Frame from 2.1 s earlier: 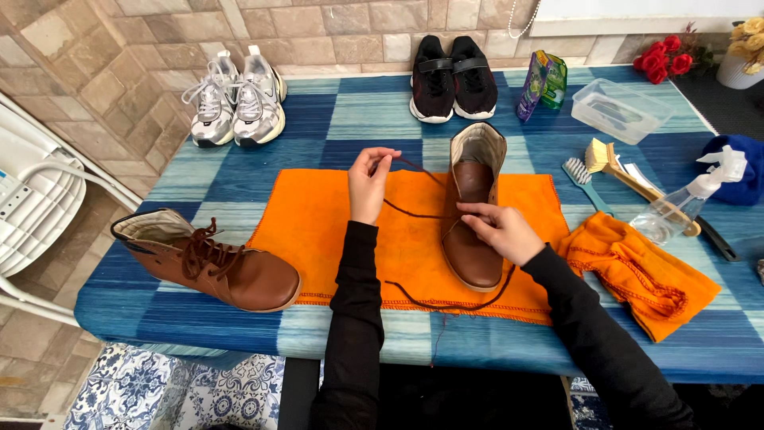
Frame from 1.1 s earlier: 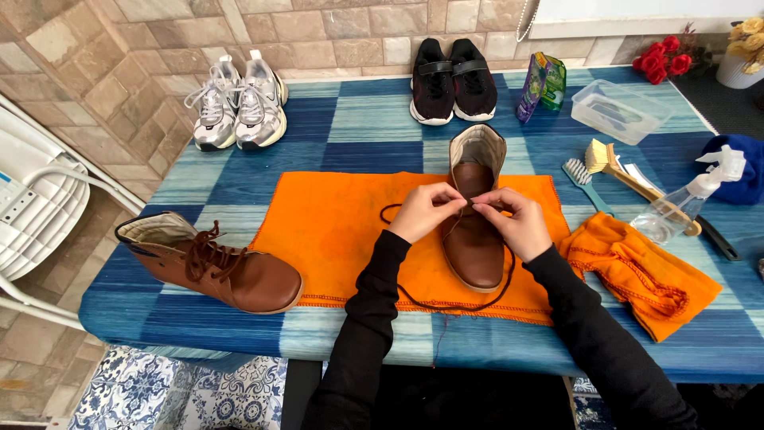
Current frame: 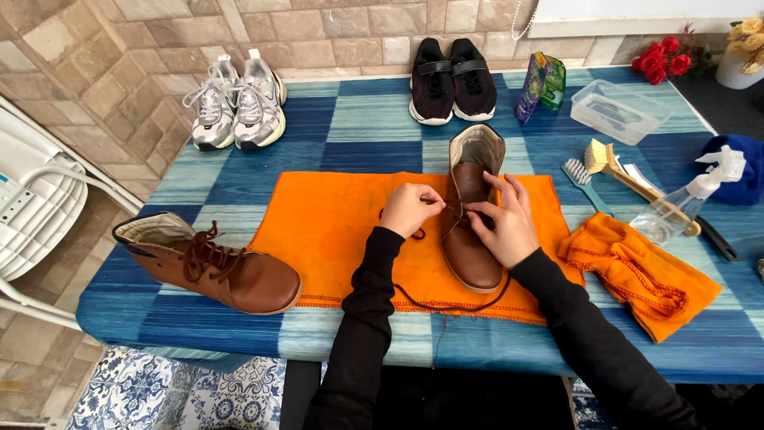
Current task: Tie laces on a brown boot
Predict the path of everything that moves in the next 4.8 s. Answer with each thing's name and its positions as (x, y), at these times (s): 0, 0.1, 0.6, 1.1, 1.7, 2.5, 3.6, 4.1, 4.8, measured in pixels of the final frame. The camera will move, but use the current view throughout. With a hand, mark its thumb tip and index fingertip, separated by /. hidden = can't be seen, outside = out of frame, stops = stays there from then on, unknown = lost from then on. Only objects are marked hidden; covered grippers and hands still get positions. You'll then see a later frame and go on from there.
dark brown shoelace: (449, 208) (449, 208) (453, 210) (460, 210) (488, 207) (488, 208) (486, 211) (462, 200) (495, 211)
left hand: (443, 205)/(443, 203) (444, 203)/(441, 203) (447, 205)/(446, 204) (453, 206)/(450, 205) (469, 203)/(466, 194) (464, 212)/(474, 209) (459, 209)/(460, 211) (453, 174)/(463, 173) (449, 218)/(446, 222)
right hand: (472, 212)/(473, 209) (470, 214)/(468, 207) (467, 214)/(464, 209) (466, 210)/(467, 207) (517, 179)/(508, 178) (510, 180)/(499, 181) (504, 183)/(491, 187) (471, 212)/(467, 197) (507, 177)/(485, 186)

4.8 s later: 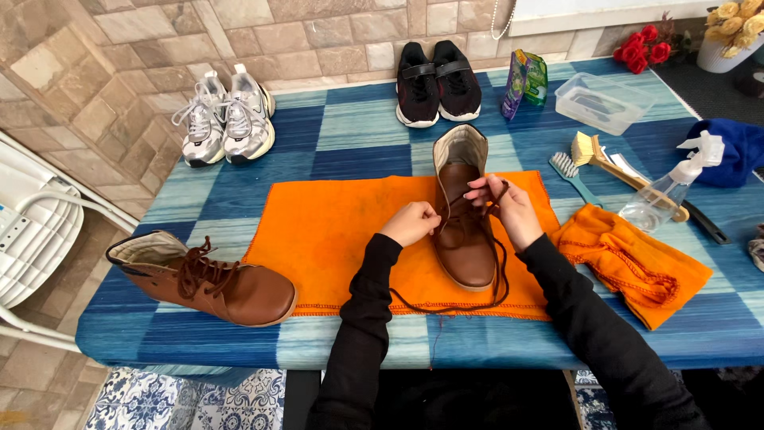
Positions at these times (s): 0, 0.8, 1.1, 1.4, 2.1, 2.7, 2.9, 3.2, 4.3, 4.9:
dark brown shoelace: (483, 210) (493, 198) (484, 181) (474, 205) (479, 227) (493, 243) (475, 214) (471, 193) (470, 195) (462, 197)
left hand: (439, 219)/(436, 224) (440, 189)/(444, 188) (438, 190)/(452, 185) (459, 196)/(456, 188) (462, 193)/(455, 194) (450, 177)/(450, 192) (454, 185)/(453, 182) (449, 187)/(454, 183) (447, 180)/(448, 189) (436, 173)/(444, 176)
right hand: (492, 176)/(471, 187) (527, 163)/(511, 160) (517, 153)/(500, 148) (467, 166)/(450, 159) (468, 190)/(457, 176) (481, 251)/(504, 257) (481, 219)/(482, 232) (475, 158)/(468, 174) (489, 169)/(481, 134) (484, 172)/(474, 179)

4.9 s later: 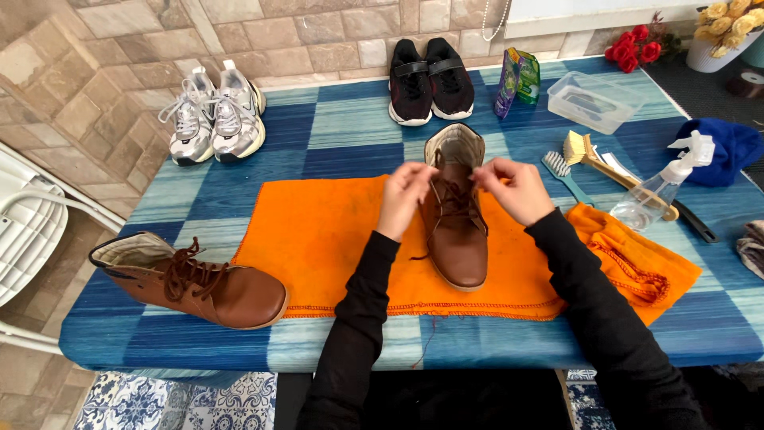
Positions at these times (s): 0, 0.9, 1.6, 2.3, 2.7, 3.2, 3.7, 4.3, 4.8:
dark brown shoelace: (456, 195) (469, 177) (487, 185) (467, 181) (477, 212) (481, 209) (481, 207) (482, 208) (449, 185)
left hand: (429, 170)/(438, 173) (383, 174)/(380, 163) (468, 194)/(472, 158) (439, 162)/(446, 164) (446, 157)/(458, 165) (465, 198)/(470, 197) (467, 200)/(469, 197) (468, 194)/(466, 195) (394, 145)/(398, 145)
right hand: (478, 169)/(467, 176) (570, 132)/(564, 143) (510, 180)/(489, 165) (518, 154)/(528, 164) (514, 163)/(494, 180) (489, 198)/(489, 193) (486, 202)/(485, 196) (480, 198)/(483, 187) (496, 198)/(481, 188)

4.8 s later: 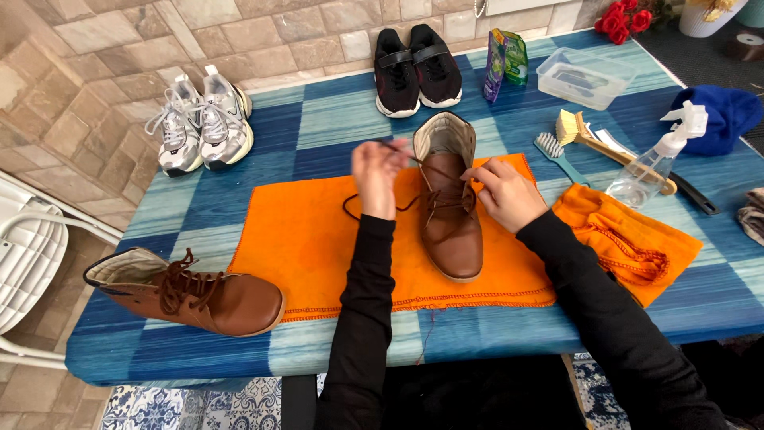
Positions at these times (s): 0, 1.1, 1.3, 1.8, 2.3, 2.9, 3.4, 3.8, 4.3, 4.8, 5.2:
dark brown shoelace: (436, 177) (445, 185) (444, 183) (443, 183) (442, 184) (441, 185) (423, 184) (425, 195) (412, 177) (410, 183) (388, 203)
left hand: (376, 141)/(381, 141) (457, 177)/(453, 177) (444, 165)/(446, 166) (444, 161)/(447, 164) (438, 150)/(446, 157) (438, 162)/(448, 150) (406, 165)/(406, 166) (425, 208)/(423, 199) (400, 164)/(398, 181) (404, 157)/(419, 149) (390, 152)/(405, 145)
right hand: (485, 187)/(469, 178) (476, 196)/(467, 179) (473, 194)/(467, 179) (482, 192)/(468, 178) (468, 188)/(462, 181) (461, 191)/(448, 179) (446, 195)/(433, 191) (438, 194)/(429, 185) (439, 170)/(432, 169) (393, 227)/(392, 216) (393, 240)/(394, 219)

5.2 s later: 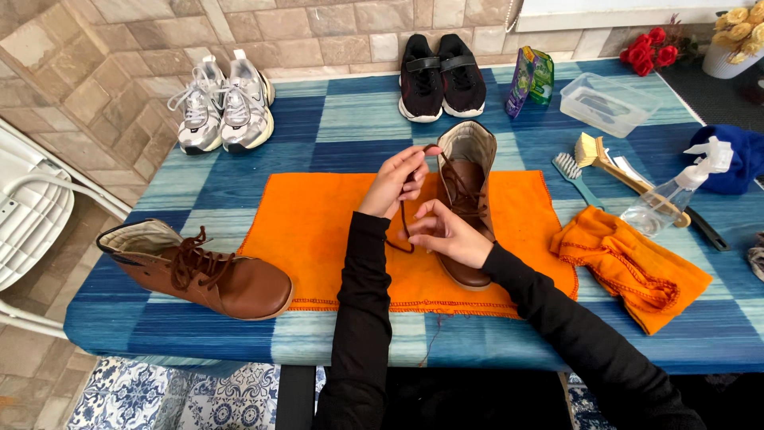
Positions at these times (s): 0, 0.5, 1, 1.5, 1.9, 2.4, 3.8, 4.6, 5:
dark brown shoelace: (412, 203) (420, 201) (450, 194) (448, 197) (448, 198) (441, 196) (442, 193) (443, 196) (446, 198)
left hand: (422, 153)/(436, 148) (389, 155)/(393, 168) (451, 186)/(448, 193) (445, 191)/(442, 194) (447, 195)/(445, 195) (435, 195)/(432, 193) (436, 188)/(432, 190) (435, 199)/(434, 199) (438, 199)/(436, 199)
right hand: (412, 241)/(415, 220) (433, 224)/(426, 226) (455, 196)/(451, 191) (460, 200)/(463, 196) (458, 202)/(455, 197) (458, 202)/(456, 197) (458, 204)/(456, 190) stops

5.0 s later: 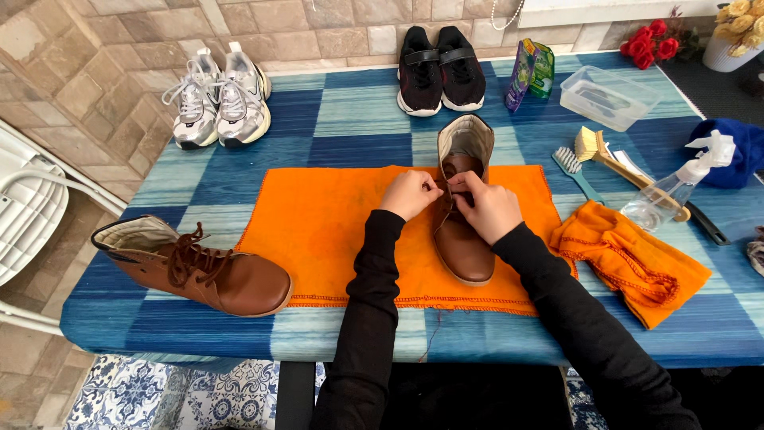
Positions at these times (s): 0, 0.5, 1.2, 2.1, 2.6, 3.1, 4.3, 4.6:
dark brown shoelace: (445, 192) (447, 192) (451, 193) (466, 175) (454, 171) (483, 160) (440, 155) (442, 159)
left hand: (437, 193)/(436, 193) (442, 193)/(441, 191) (443, 192)/(440, 190) (456, 172)/(456, 171) (443, 144)/(451, 147) (456, 174)/(458, 170) (423, 144)/(433, 157) (425, 148)/(434, 162)
right hand: (457, 198)/(455, 185) (467, 193)/(458, 183) (461, 197)/(465, 189) (485, 160)/(490, 159) (464, 174)/(469, 171) (515, 142)/(513, 140) (458, 175)/(458, 169) (462, 183)/(468, 173)

